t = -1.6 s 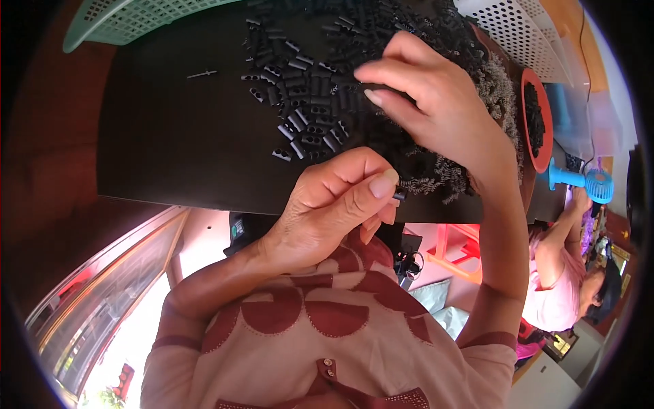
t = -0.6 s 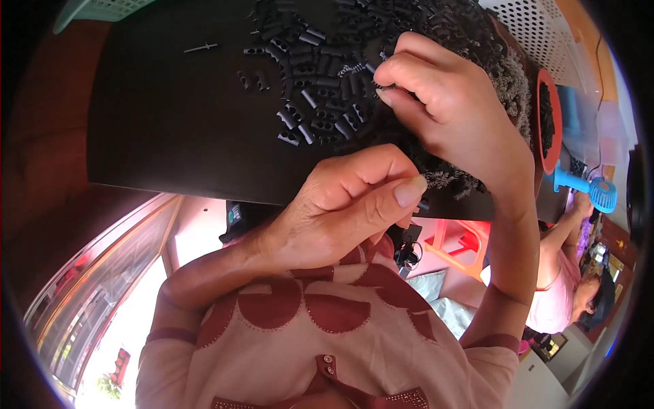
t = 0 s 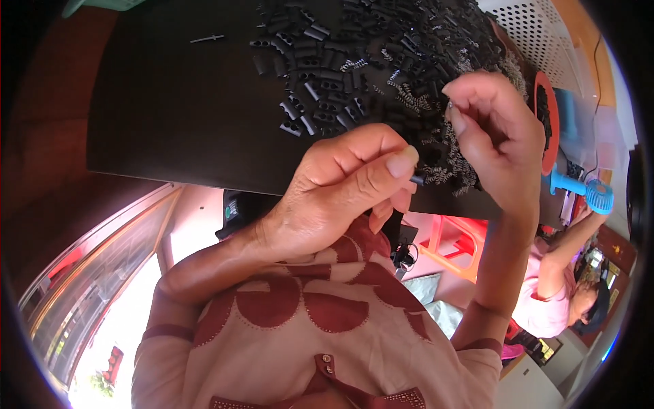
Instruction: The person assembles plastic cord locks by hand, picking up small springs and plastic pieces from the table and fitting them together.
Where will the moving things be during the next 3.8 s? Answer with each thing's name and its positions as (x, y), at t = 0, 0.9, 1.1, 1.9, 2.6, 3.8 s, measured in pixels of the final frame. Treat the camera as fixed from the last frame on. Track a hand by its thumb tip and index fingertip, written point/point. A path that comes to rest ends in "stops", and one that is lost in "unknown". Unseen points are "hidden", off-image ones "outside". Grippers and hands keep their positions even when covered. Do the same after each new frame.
black plastic cord lock housing: (417, 180) (413, 177) (414, 186) (420, 199) hidden (411, 165)
black plastic cord lock plunger: hidden hidden hidden hidden (347, 23) (431, 168)
left hand: (400, 151)/(408, 178) (400, 153)/(407, 181) (406, 164)/(403, 197) (415, 172)/(415, 196) (415, 163)/(417, 193) (394, 124)/(406, 155)
right hand: (456, 117)/(453, 103) (399, 187)/(427, 175) (400, 206)/(424, 178) (411, 27)/(406, 15) (364, 39)/(368, 32) (441, 177)/(444, 163)

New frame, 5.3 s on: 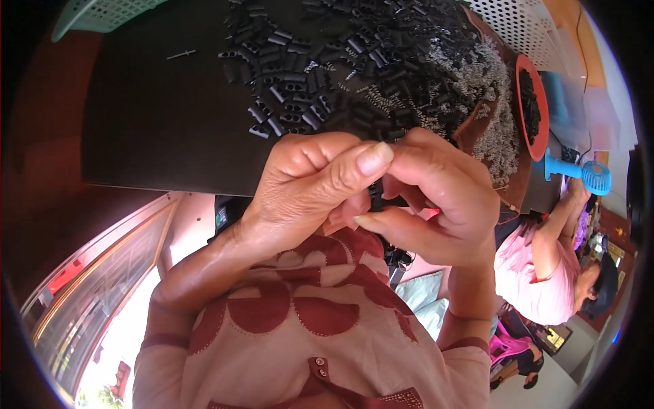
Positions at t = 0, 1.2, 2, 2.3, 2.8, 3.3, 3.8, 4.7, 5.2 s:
black plastic cord lock housing: hidden hidden hidden hidden hidden (367, 32) (377, 158) (386, 203) (353, 166)
left hand: (377, 143)/(369, 193) (346, 135)/(352, 212) (397, 182)/(362, 210) (401, 188)/(355, 210) (401, 189)/(354, 208) (389, 174)/(366, 206) (358, 138)/(386, 175) (371, 187)/(374, 205) (331, 144)/(348, 175)
right hand: (359, 217)/(370, 159) (533, 111)/(537, 104) (373, 28)/(363, 17) (338, 2)/outside (359, 17)/(361, 12) (376, 47)/(383, 37) (379, 174)/(387, 144) (383, 77)/(381, 70) (379, 76)/(379, 73)

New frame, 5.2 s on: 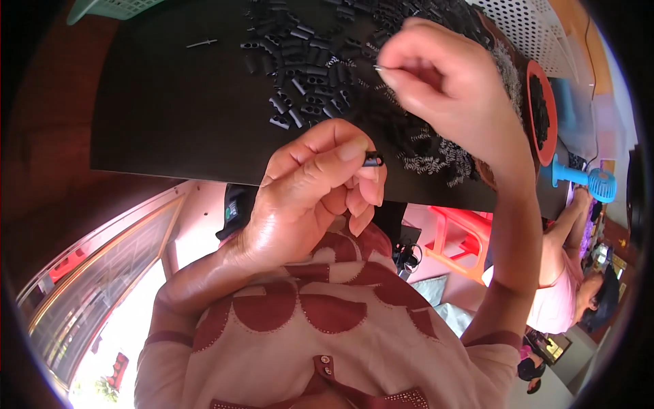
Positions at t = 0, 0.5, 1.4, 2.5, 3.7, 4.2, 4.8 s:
black plastic cord lock housing: (372, 160) (372, 151) (358, 153) (382, 145) (405, 173) (409, 186) (410, 194)
small metal spring: (379, 69) (400, 147) hidden hidden hidden hidden hidden
black plastic cord lock plunger: hidden hidden hidden (425, 121) (422, 178) (424, 190) (421, 200)
left hand: (352, 137)/(367, 169) (352, 132)/(369, 153) (332, 128)/(354, 153) (355, 118)/(379, 141) (383, 146)/(400, 171) (398, 161)/(398, 191) (406, 168)/(401, 195)
right hand: (398, 75)/(399, 72) (417, 153)/(409, 142) (386, 31)/(373, 20) (440, 124)/(435, 103) (415, 177)/(433, 169) (420, 188)/(441, 184) (418, 199)/(436, 195)

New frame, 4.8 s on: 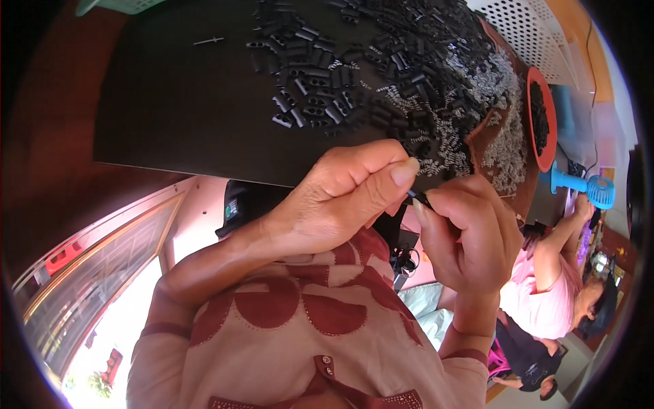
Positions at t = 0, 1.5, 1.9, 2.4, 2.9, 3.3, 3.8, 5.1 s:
black plastic cord lock housing: (411, 194) (409, 206) (403, 199) (406, 199) (410, 204) (409, 203) (415, 215) (404, 206)
black plastic cord lock plunger: (422, 199) (420, 212) (414, 205) (419, 205) (423, 210) (421, 207) (425, 217) (420, 215)
left hand: (408, 168)/(402, 195) (408, 180)/(398, 206) (401, 176)/(394, 203) (400, 174)/(395, 203) (403, 192)/(404, 199) (398, 196)/(403, 196) (409, 206)/(409, 208) (399, 189)/(397, 201)
right hand: (419, 199)/(437, 194) (421, 214)/(437, 210) (412, 210)/(430, 203) (425, 208)/(438, 201) (426, 215)/(436, 210) (416, 216)/(432, 211) (419, 222)/(434, 212) (419, 226)/(431, 217)

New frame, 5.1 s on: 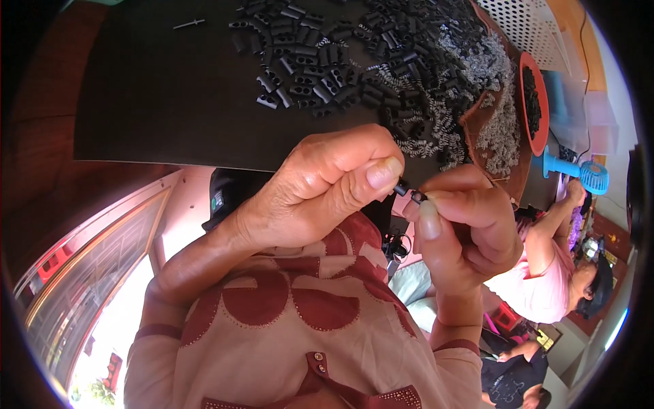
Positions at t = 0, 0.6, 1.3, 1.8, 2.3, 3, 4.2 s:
black plastic cord lock housing: (401, 188) (401, 191) (398, 192) (393, 213) (437, 207) hidden hidden
black plastic cord lock plunger: (418, 197) (411, 196) (407, 193) (393, 229) (433, 218) hidden hidden
left hand: (395, 169)/(392, 184) (394, 174)/(389, 186) (395, 178)/(395, 186) (392, 183)/(386, 203) (395, 161)/(379, 199) (401, 166)/(372, 189) (410, 169)/(386, 172)
right hand: (416, 209)/(430, 200) (411, 207)/(425, 201) (399, 201)/(421, 192) (373, 232)/(391, 170) (419, 214)/(443, 191) (539, 106)/(541, 93) outside

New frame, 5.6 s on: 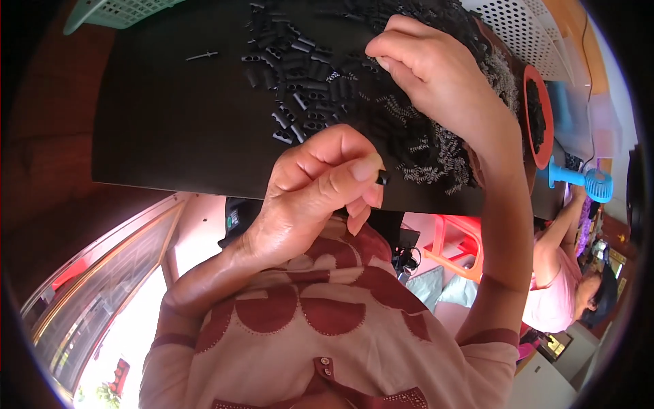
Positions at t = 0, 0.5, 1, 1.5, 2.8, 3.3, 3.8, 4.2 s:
black plastic cord lock housing: (382, 178) (388, 180) (379, 188) (376, 174) (375, 158) (373, 159) (366, 150) (367, 155)
black plastic cord lock plunger: hidden hidden hidden hidden hidden (332, 34) (400, 127) (401, 161)
left hand: (364, 158)/(367, 176) (371, 163)/(373, 180) (363, 165)/(366, 183) (355, 150)/(363, 172) (349, 132)/(370, 159) (350, 132)/(368, 155) (342, 123)/(359, 150) (344, 123)/(357, 155)
right hand: (394, 56)/(384, 46) (400, 55)/(399, 50) (423, 113)/(416, 97) (395, 95)/(394, 87) (397, 97)/(396, 93) (346, 35)/(339, 26) (412, 130)/(409, 117) (415, 165)/(414, 152)

